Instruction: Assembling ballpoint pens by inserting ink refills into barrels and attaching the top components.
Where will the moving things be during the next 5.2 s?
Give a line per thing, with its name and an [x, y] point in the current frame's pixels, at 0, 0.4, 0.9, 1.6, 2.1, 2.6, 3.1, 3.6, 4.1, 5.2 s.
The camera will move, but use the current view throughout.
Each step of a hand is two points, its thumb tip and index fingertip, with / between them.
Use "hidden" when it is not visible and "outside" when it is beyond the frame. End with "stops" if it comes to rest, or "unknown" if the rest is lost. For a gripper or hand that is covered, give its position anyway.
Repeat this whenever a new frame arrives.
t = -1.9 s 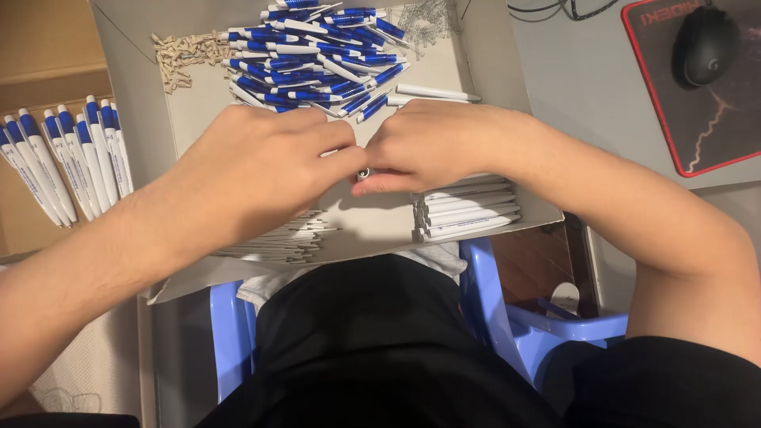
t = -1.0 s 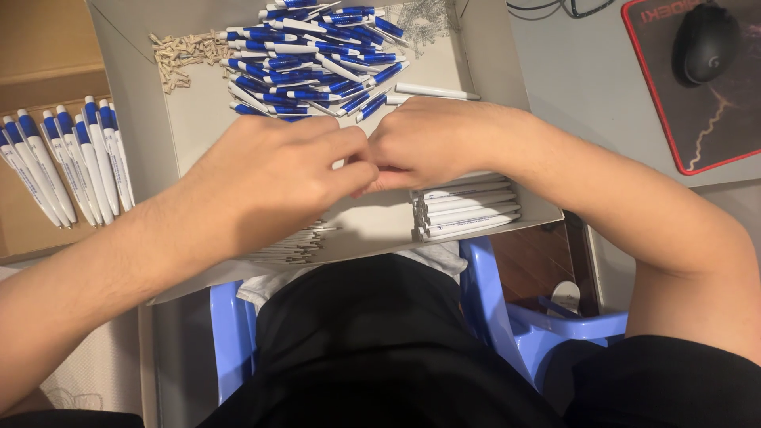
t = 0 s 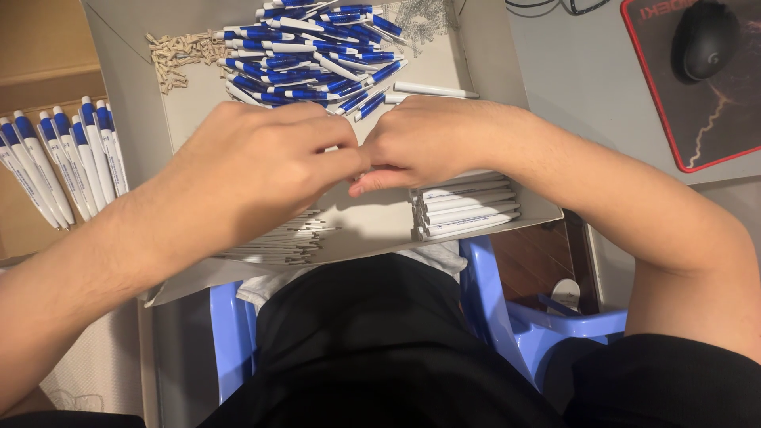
white pen barrel: hidden hidden hidden [359, 172] [350, 126] [348, 144] [349, 152] [351, 154] [349, 195] [367, 179]
blue pen top with white clip: hidden hidden hidden [295, 120] [278, 101] [292, 128] [308, 144] [315, 162] [327, 199] hidden
small beige plastic click piece: hidden hidden hidden [359, 171] [342, 121] [332, 141] hidden hidden hidden hidden
left hand: [325, 157]/[350, 162] [324, 164]/[341, 168] [317, 167]/[343, 165] [283, 132]/[266, 121] [254, 103]/[256, 89] [262, 123]/[264, 115] [295, 149]/[286, 133] [308, 180]/[315, 159] [319, 211]/[306, 214] [322, 198]/[322, 192]
right hand: [358, 195]/[360, 178] [357, 196]/[376, 179] [359, 196]/[376, 180] [356, 196]/[358, 192] [348, 146]/[387, 140] [344, 165]/[391, 149] [349, 175]/[390, 154] [370, 155]/[369, 137] [367, 192]/[367, 189] [395, 190]/[370, 170]

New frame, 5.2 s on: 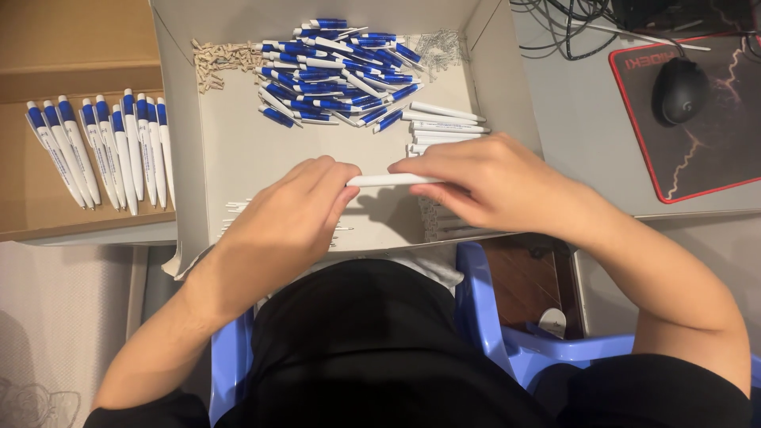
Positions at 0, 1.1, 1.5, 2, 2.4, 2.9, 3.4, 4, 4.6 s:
left hand: [353, 193]/[352, 188] [337, 194]/[344, 176] [334, 191]/[342, 181] [341, 197]/[351, 174] [345, 192]/[347, 187] [343, 192]/[346, 190] [344, 198]/[341, 187] stops
right hand: [416, 191]/[395, 172] [426, 175]/[421, 179] [426, 192]/[415, 167] [426, 183]/[420, 187] [425, 182]/[441, 197] [424, 190]/[424, 182] [426, 182]/[427, 192] [423, 191]/[422, 186] [426, 184]/[430, 195]

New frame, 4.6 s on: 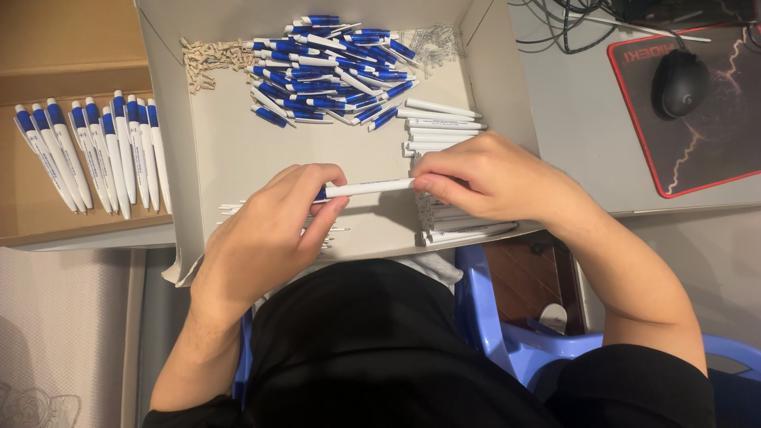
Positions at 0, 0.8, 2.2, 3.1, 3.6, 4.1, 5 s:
white pen barrel: [378, 187] [378, 186] [380, 185] [377, 193] [242, 211] [63, 107] hidden
blue pen top with white clip: [320, 194] [319, 194] [318, 197] [319, 203] [114, 188] outside hidden
left hand: [339, 201]/[338, 189] [339, 202]/[340, 189] [338, 204]/[339, 196] [343, 210]/[344, 196] [206, 205]/[94, 165] outside/[20, 38] [102, 50]/[112, 45]
right hand: [421, 182]/[426, 194] [419, 185]/[420, 188] [419, 190]/[412, 183] [421, 194]/[456, 203] [416, 223]/[427, 220] [418, 212]/[434, 218] [420, 210]/[439, 216]

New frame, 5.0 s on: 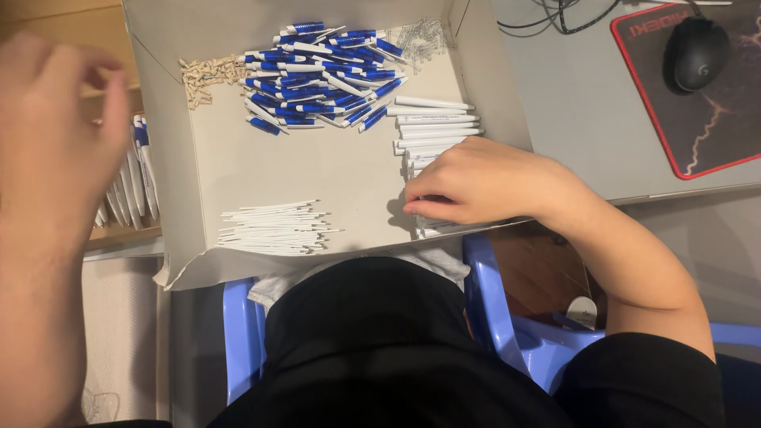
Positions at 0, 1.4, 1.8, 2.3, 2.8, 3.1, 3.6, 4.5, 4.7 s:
thin white ink refill: hidden [307, 181] [316, 185] [319, 180] [321, 183] [318, 173] stops
small metal spring: hidden hidden hidden hidden hidden [380, 64] [320, 164] hidden hidden
left hand: [103, 76]/[112, 70] [282, 185]/[280, 196] [288, 186]/[288, 196] [294, 187]/[290, 191] [291, 188]/[290, 193] [298, 185]/[294, 187] [300, 187]/[300, 189] [305, 186]/[301, 184] [305, 183]/[298, 181]
right hand: [411, 206]/[433, 211] [418, 62]/[432, 63] [408, 70]/[439, 62] [450, 36]/[438, 41] [450, 19]/[434, 15] [389, 61]/[375, 64] [337, 163]/[324, 159] [331, 172]/[307, 171] [321, 171]/[305, 173]

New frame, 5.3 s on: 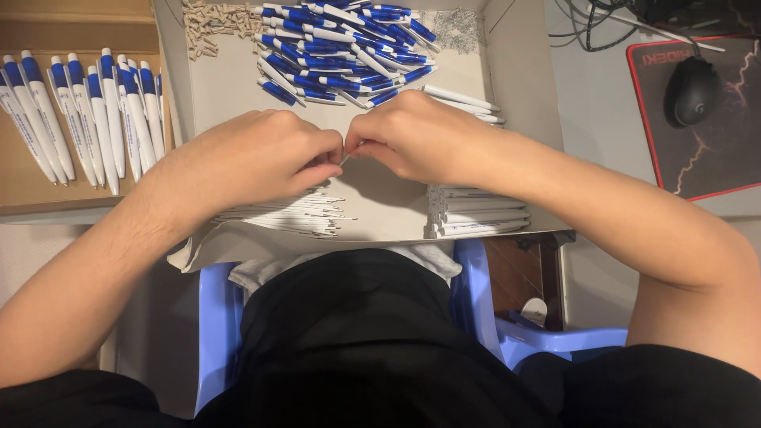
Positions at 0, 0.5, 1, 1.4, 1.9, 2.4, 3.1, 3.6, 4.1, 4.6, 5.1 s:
thin white ink refill: [344, 159] [341, 146] [346, 139] [347, 139] [348, 136] [349, 138] [365, 104] hidden hidden hidden hidden
white pen barrel: [460, 97] [460, 97] [460, 97] [445, 92] [445, 76] [413, 112] [412, 127] [411, 142] [398, 159] stops
left hand: [329, 169]/[313, 177] [337, 161]/[323, 166] [336, 159]/[308, 174] [335, 161]/[310, 174] [333, 154]/[302, 170] [333, 157]/[301, 170] [349, 154]/[365, 95] [238, 39]/[241, 35] [184, 50]/[186, 46] [169, 36]/[187, 40] [189, 34]/[201, 41]
right hand: [361, 152]/[355, 154] [353, 147]/[343, 146] [458, 70]/[458, 86] [453, 88]/[451, 92] [443, 90]/[433, 73] [416, 113]/[407, 109] [400, 133]/[383, 124] [386, 152]/[416, 147] [388, 174]/[375, 167] stops

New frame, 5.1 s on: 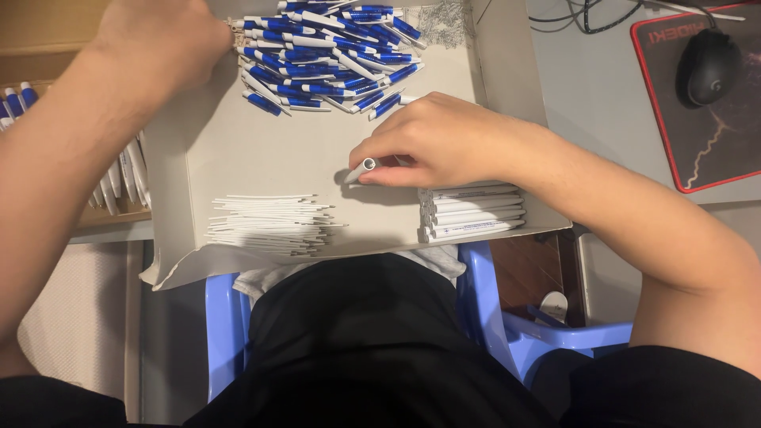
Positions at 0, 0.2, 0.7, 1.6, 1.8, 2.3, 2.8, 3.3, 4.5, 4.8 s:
small beige plastic click piece: hidden hidden hidden [364, 156] [367, 157] [378, 163] [375, 164] [367, 166] stops
left hand: [175, 51]/[189, 57] [179, 51]/[192, 62] [170, 54]/[188, 50] [351, 163]/[355, 159] [356, 162]/[358, 163] [370, 165]/[369, 169] [365, 165]/[364, 171] [350, 159]/[355, 162] [246, 93]/[256, 101] [244, 98]/[249, 104]
right hand: [367, 182]/[354, 172] [368, 182]/[355, 174] [369, 182]/[356, 174] [372, 180]/[369, 174] [372, 181]/[371, 173] [369, 179]/[370, 173] [369, 179]/[373, 174] [372, 180]/[379, 170] [365, 183]/[350, 180] [364, 183]/[351, 178]

